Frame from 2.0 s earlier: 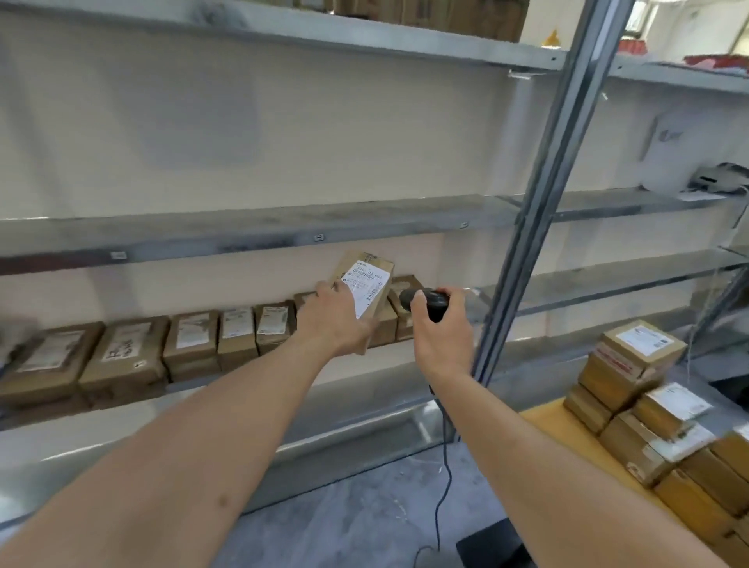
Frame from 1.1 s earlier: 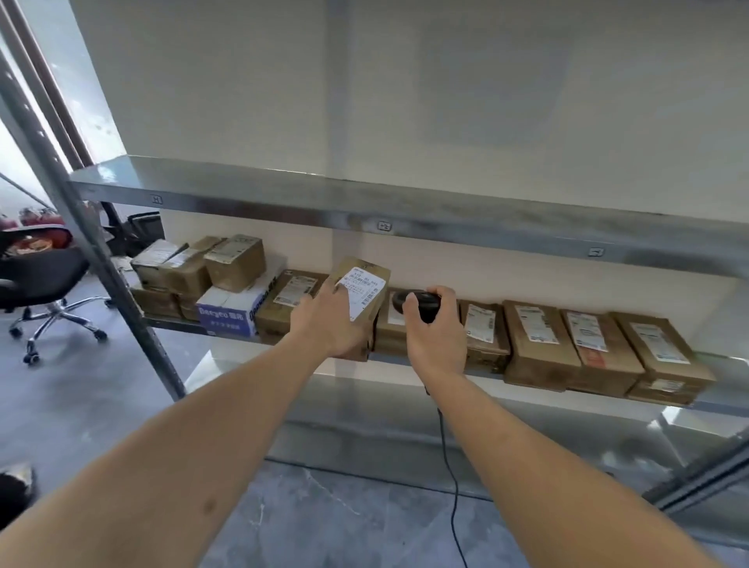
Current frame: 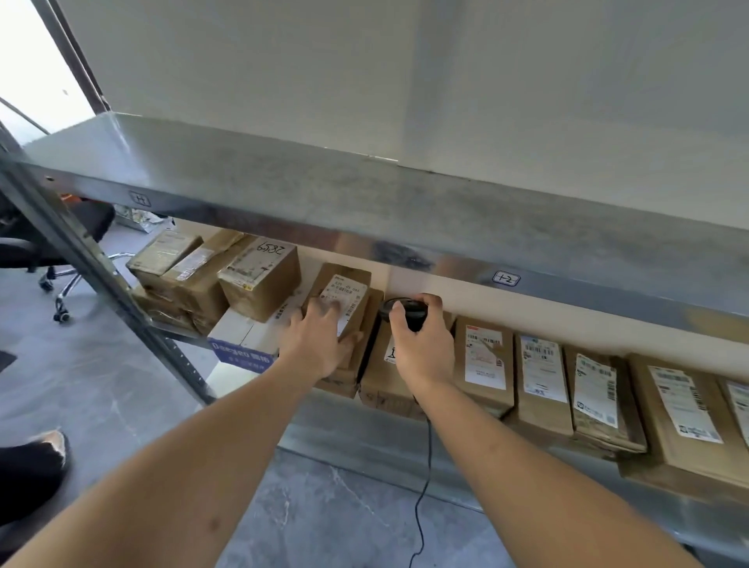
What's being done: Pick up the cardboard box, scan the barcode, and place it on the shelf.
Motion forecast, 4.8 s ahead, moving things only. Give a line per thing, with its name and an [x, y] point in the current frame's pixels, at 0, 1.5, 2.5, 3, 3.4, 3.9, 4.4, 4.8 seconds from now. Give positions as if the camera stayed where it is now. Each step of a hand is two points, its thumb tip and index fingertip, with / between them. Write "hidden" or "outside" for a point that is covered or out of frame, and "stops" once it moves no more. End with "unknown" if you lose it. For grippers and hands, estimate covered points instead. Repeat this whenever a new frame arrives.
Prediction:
black handheld barcode scanner: [407, 312] outside hidden hidden hidden hidden hidden hidden
left hand: [359, 331]/[339, 301] outside unknown
right hand: [399, 303]/[414, 298] outside unknown

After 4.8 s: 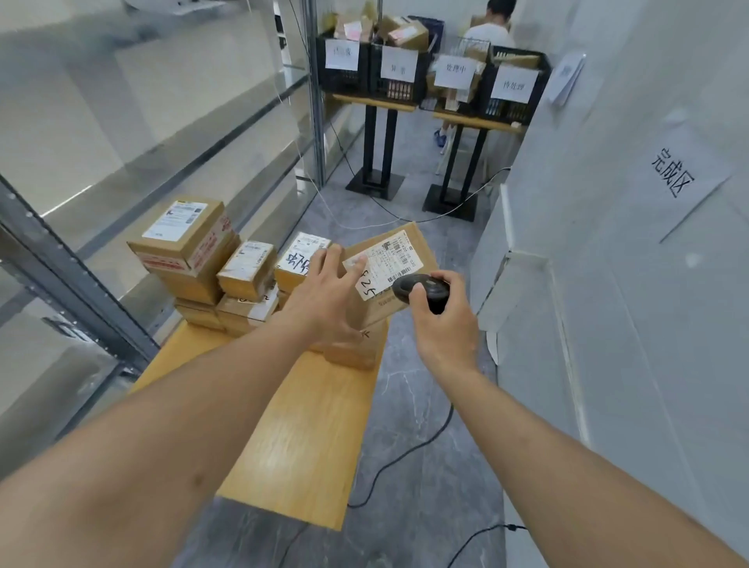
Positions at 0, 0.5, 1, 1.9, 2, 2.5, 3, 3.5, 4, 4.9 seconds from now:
black handheld barcode scanner: [424, 289] [367, 326] [187, 417] [92, 436] [46, 458] outside hidden hidden hidden hidden
cardboard box marked 8825: [384, 274] [315, 284] [181, 334] outside outside outside hidden hidden hidden hidden
left hand: [365, 340]/[361, 251] [265, 370]/[273, 251] [112, 458]/[92, 306] [43, 516]/outside [6, 530]/outside unknown
right hand: [420, 286]/[430, 277] [366, 324]/[377, 310] [163, 420]/[197, 384] [71, 427]/[104, 396] [15, 453]/[61, 414] unknown

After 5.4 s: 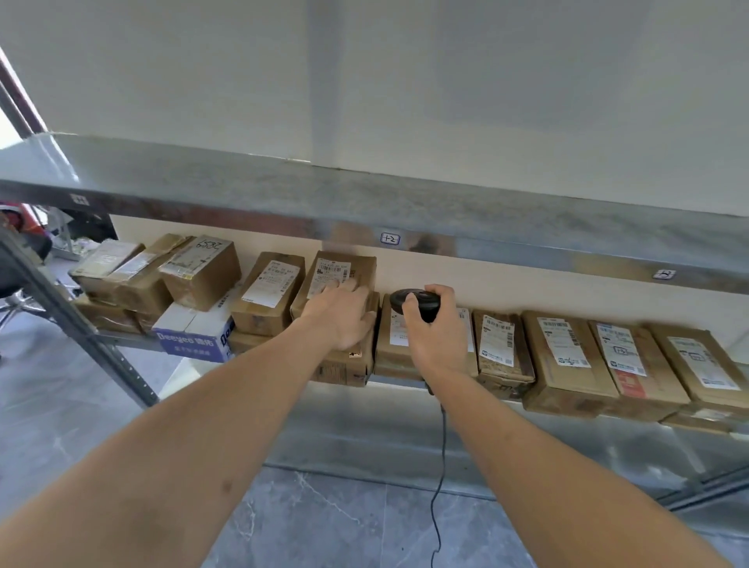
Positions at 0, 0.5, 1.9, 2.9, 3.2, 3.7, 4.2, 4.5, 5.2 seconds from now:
black handheld barcode scanner: [417, 303] [453, 355] hidden hidden hidden hidden hidden hidden hidden
left hand: [374, 312]/[364, 294] [396, 342]/[395, 314] unknown
right hand: [411, 295]/[425, 287] [449, 345]/[476, 337] unknown

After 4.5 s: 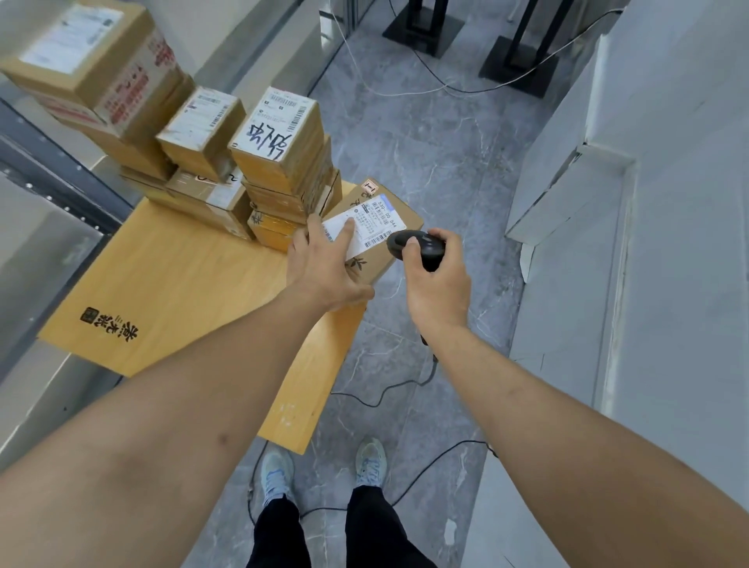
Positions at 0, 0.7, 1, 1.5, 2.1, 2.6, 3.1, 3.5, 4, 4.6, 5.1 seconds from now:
black handheld barcode scanner: [418, 248] [367, 329] outside hidden hidden hidden hidden hidden outside hidden hidden
cardboard box with tilted label and red logo: [369, 231] [285, 206] [34, 307] hidden hidden hidden outside outside outside outside outside
left hand: [376, 287]/[347, 216] [270, 348]/[219, 153] [27, 518]/outside unknown
right hand: [415, 240]/[426, 234] [370, 321]/[392, 300] outside unknown

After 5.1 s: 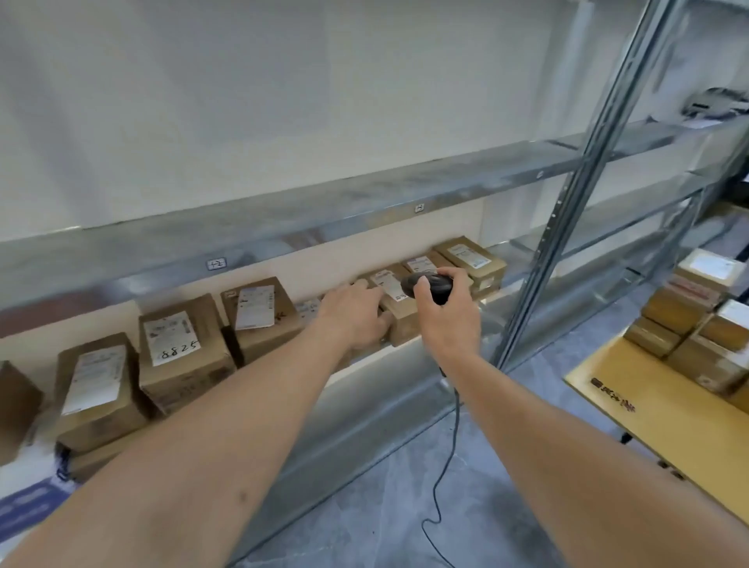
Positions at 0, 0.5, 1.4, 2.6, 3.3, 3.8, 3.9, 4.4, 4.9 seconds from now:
black handheld barcode scanner: [428, 286] [719, 356] outside outside outside outside outside outside outside
small cardboard box with bold handwritten numbers: outside outside outside outside outside outside outside outside [672, 257]
left hand: [391, 312]/[378, 302] [624, 360]/[602, 331] outside outside outside outside outside outside [688, 281]/[655, 257]
right hand: [424, 278]/[436, 271] [723, 344]/[730, 339] outside outside outside outside outside outside outside

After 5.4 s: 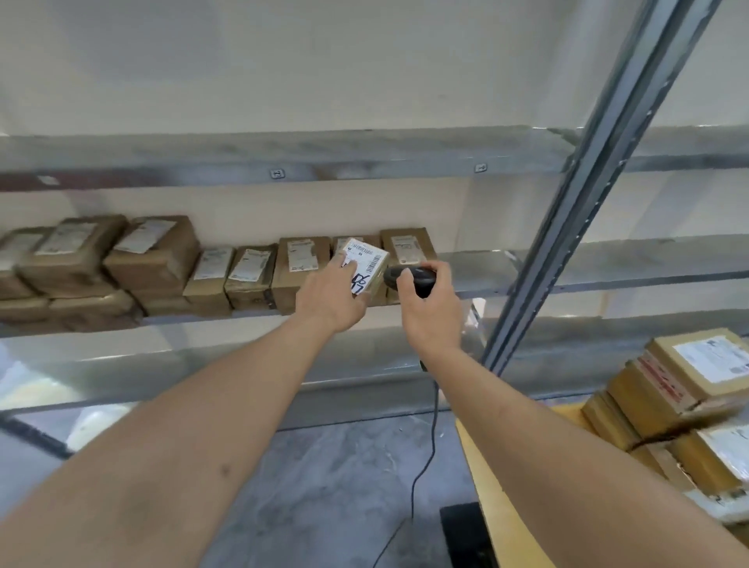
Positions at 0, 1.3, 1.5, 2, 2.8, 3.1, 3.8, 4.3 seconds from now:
black handheld barcode scanner: [412, 279] [230, 240] [234, 242] [239, 232] [253, 260] [302, 322] outside outside
small cardboard box with bold handwritten numbers: [360, 267] [189, 234] [188, 234] [181, 227] [155, 246] [155, 246] hidden hidden
left hand: [370, 290]/[353, 266] [214, 252]/[206, 245] [202, 262]/[199, 244] [213, 248]/[207, 243] [237, 265]/[247, 253] [286, 308]/[299, 292] outside outside
right hand: [408, 269]/[419, 266] [224, 234]/[238, 232] [227, 236]/[242, 233] [233, 226]/[246, 224] [248, 254]/[264, 249] [299, 314]/[317, 315] outside outside

